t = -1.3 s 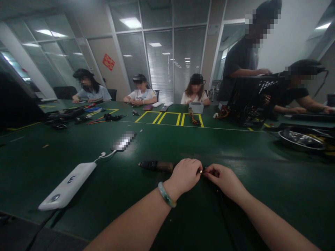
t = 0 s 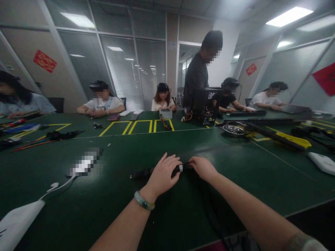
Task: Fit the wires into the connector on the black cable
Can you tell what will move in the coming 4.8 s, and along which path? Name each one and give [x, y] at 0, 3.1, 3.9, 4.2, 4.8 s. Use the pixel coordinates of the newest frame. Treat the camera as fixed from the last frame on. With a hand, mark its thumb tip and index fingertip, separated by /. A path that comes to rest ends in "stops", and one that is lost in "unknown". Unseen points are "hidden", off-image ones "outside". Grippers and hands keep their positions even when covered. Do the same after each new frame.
black cable with cylindrical connector and wires: [175, 170] [195, 187] [141, 172] stops
left hand: [179, 173]/[182, 164] [195, 205]/[199, 174] [174, 173]/[173, 162] [174, 175]/[174, 163] [174, 169]/[173, 159]
right hand: [191, 164]/[190, 164] [216, 198]/[212, 186] [199, 199]/[193, 188] [182, 190]/[183, 191] [180, 168]/[181, 170]

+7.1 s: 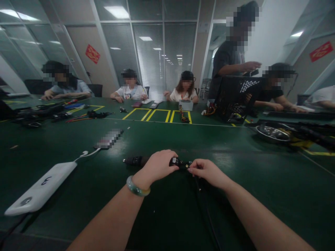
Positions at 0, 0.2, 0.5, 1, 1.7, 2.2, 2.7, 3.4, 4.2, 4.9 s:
black cable with cylindrical connector and wires: [172, 162] [172, 163] [172, 165] [150, 157] [154, 158] stops
left hand: [178, 167]/[177, 159] [178, 171]/[177, 161] [176, 172]/[177, 164] [176, 166]/[180, 160] [180, 169]/[183, 163] [182, 167]/[183, 164] [183, 167]/[184, 165] stops

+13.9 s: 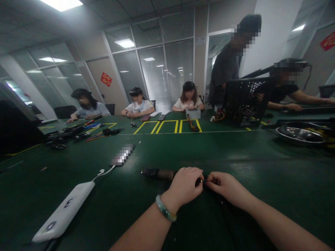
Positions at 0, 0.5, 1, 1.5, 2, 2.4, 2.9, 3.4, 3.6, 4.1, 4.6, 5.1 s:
left hand: [202, 183]/[204, 182] [202, 183]/[203, 181] [201, 182]/[202, 179] [202, 179]/[202, 177] [204, 183]/[204, 181] [204, 182]/[204, 180] [203, 176]/[202, 174] [203, 175]/[202, 174] [203, 176]/[202, 173] [199, 176]/[201, 172] [201, 176]/[204, 173] [202, 176]/[203, 174]
right hand: [208, 183]/[209, 187] [208, 183]/[210, 187] [208, 182]/[210, 186] [208, 179]/[209, 182] [208, 181]/[208, 182] [208, 180]/[209, 181] [207, 175]/[208, 176] stops

